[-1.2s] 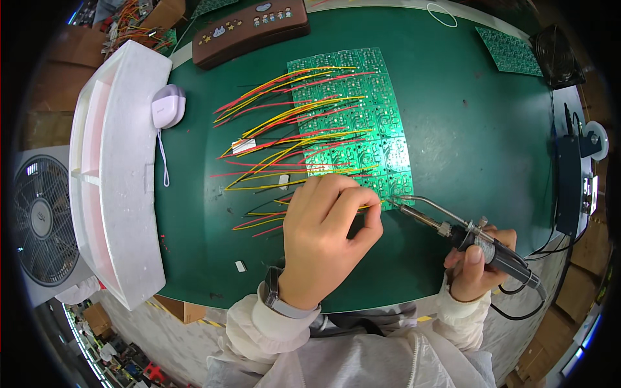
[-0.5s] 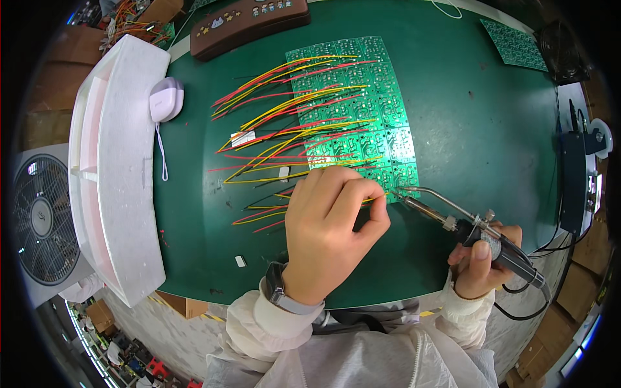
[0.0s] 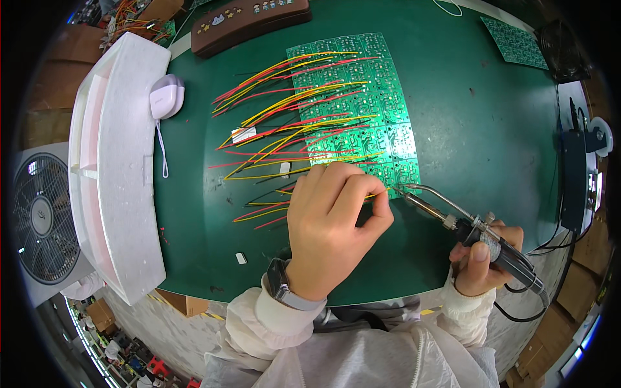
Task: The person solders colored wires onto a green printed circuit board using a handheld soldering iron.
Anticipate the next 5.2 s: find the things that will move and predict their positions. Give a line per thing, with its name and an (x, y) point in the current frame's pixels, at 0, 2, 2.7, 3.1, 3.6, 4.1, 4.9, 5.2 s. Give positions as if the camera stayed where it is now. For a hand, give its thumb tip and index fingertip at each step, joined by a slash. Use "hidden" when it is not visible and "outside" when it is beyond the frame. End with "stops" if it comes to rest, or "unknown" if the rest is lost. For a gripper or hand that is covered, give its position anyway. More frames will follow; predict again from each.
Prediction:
soldering iron with solder feeder: (476, 235) (467, 249) (502, 203) (508, 181) (516, 180) (523, 168) (495, 71) (500, 71)
yellow wire: (287, 204) hidden (295, 207) (314, 225) stops
right hand: (479, 242)/(488, 232) (451, 269)/(486, 244) (498, 232)/(521, 214) (507, 200)/(521, 193) (518, 194)/(524, 186) (528, 178)/(528, 170) (493, 74)/(501, 74) (499, 71)/(506, 72)

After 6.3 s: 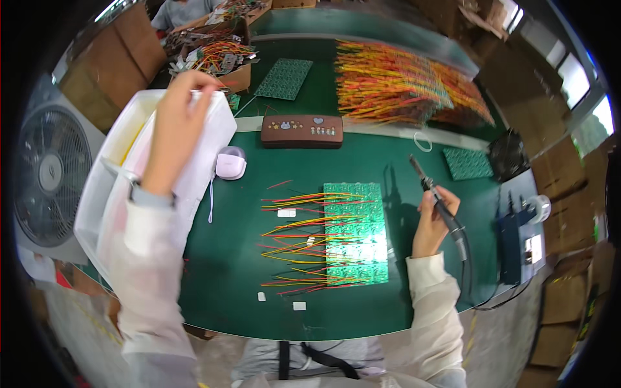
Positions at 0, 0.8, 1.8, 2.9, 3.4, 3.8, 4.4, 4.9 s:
soldering iron with solder feeder: (432, 191) (418, 213) (413, 214) (406, 225) (416, 217) (426, 206) stops
red wire: hidden (346, 196) hidden hidden (348, 195) (327, 195) stops
left hand: (219, 96)/(221, 91) (352, 195)/(353, 190) unknown
right hand: (429, 195)/(438, 190) (415, 216)/(427, 212) (413, 213)/(420, 215) (400, 230)/(414, 220) (411, 223)/(425, 215) (423, 211)/(434, 207) stops

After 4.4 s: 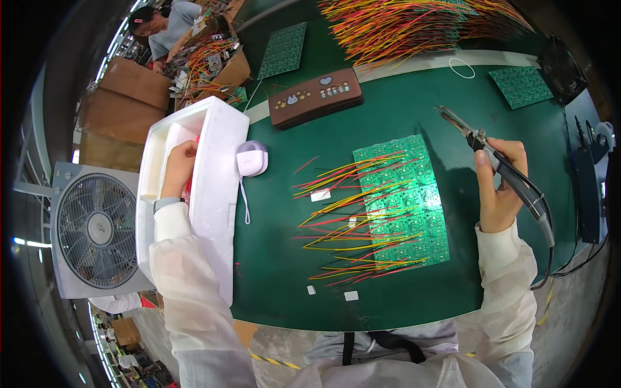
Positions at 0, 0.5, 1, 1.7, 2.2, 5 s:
soldering iron with solder feeder: (482, 145) (480, 147) (483, 195) (476, 192) (473, 194) (469, 205)
red wire: hidden (176, 151) (409, 175) (391, 181) stops
left hand: (203, 155)/(203, 151) (173, 132)/(173, 131) (395, 179)/(395, 175) stops
right hand: (480, 153)/(491, 143) (479, 155)/(491, 145) (480, 198)/(496, 192) (479, 192)/(491, 196) (477, 196)/(489, 194) (465, 217)/(482, 199)

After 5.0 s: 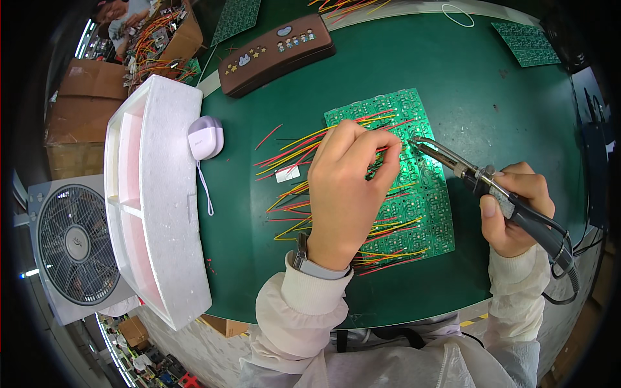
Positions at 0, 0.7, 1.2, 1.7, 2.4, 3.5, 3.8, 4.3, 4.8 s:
soldering iron with solder feeder: (484, 184) (484, 176) (481, 178) (482, 178) (501, 163) (512, 153) (505, 158) (506, 203) (506, 204)
red wire: (381, 150) (382, 150) (383, 150) (383, 150) (383, 151) (366, 151) stops
red wire: hidden hidden hidden hidden hidden hidden (353, 143) (423, 176) (412, 174)
left hand: (388, 148)/(390, 144) (388, 149)/(388, 145) (389, 149)/(388, 144) (389, 150)/(389, 145) (386, 150)/(387, 143) (135, 148)/(138, 146) (331, 162)/(329, 151) (396, 187)/(399, 180) (396, 182)/(401, 171)
right hand: (479, 200)/(501, 177) (484, 191)/(503, 174) (482, 191)/(502, 175) (482, 192)/(501, 176) (505, 175)/(521, 159) (511, 167)/(532, 152) (503, 174)/(523, 157) (505, 219)/(525, 201) (508, 220)/(525, 202)

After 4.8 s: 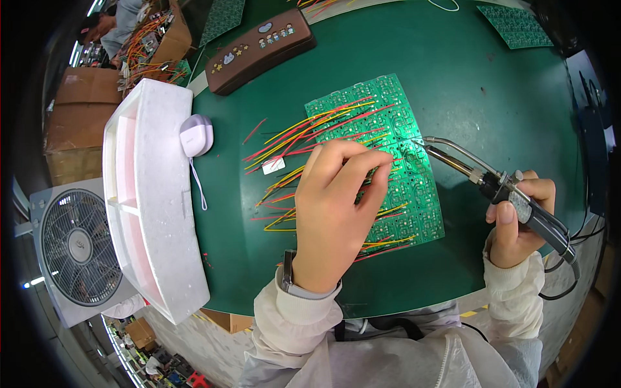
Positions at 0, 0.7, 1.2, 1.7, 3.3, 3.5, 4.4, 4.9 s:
soldering iron with solder feeder: (496, 188) (493, 192) (487, 192) (484, 197) (479, 211) (479, 211) (496, 191) (512, 173)
red wire: (396, 160) (370, 168) (370, 170) (371, 170) (373, 173) (373, 173) (374, 165) (333, 166)
left hand: (380, 169)/(383, 157) (380, 171)/(378, 165) (380, 172)/(378, 165) (380, 172)/(378, 165) (379, 172)/(378, 167) (379, 172)/(378, 167) (379, 164)/(379, 159) (162, 99)/(149, 83)
right hand: (499, 204)/(517, 186) (495, 199)/(510, 191) (489, 198)/(505, 193) (482, 213)/(501, 193) (472, 232)/(502, 205) (472, 233)/(503, 206) (496, 206)/(517, 187) (510, 184)/(525, 175)

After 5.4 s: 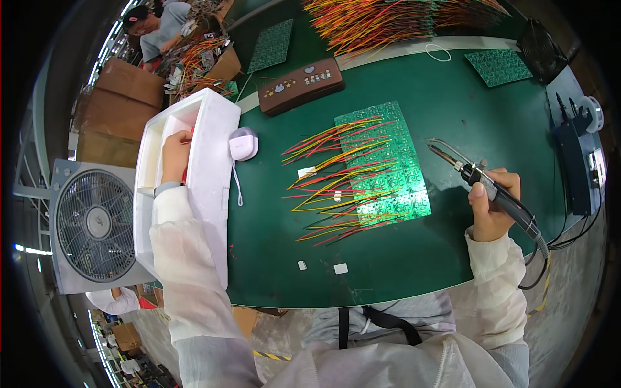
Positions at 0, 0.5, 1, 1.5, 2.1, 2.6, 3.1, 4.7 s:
soldering iron with solder feeder: (475, 177) (472, 178) (472, 182) (477, 202) (470, 209) (468, 207) (466, 207) (464, 212)
red wire: hidden (224, 157) (188, 130) (381, 190) (382, 193) (402, 187) hidden (401, 185)
left hand: (197, 139)/(196, 137) (207, 119)/(205, 115) (185, 117)/(183, 116) (385, 184)/(388, 179) (387, 190)/(388, 184) (390, 188)/(392, 184) unknown
right hand: (475, 184)/(488, 176) (472, 188)/(485, 179) (471, 192)/(485, 181) (477, 211)/(493, 201) (470, 218)/(487, 204) (468, 216)/(485, 204) (464, 218)/(480, 204) (462, 225)/(480, 207)

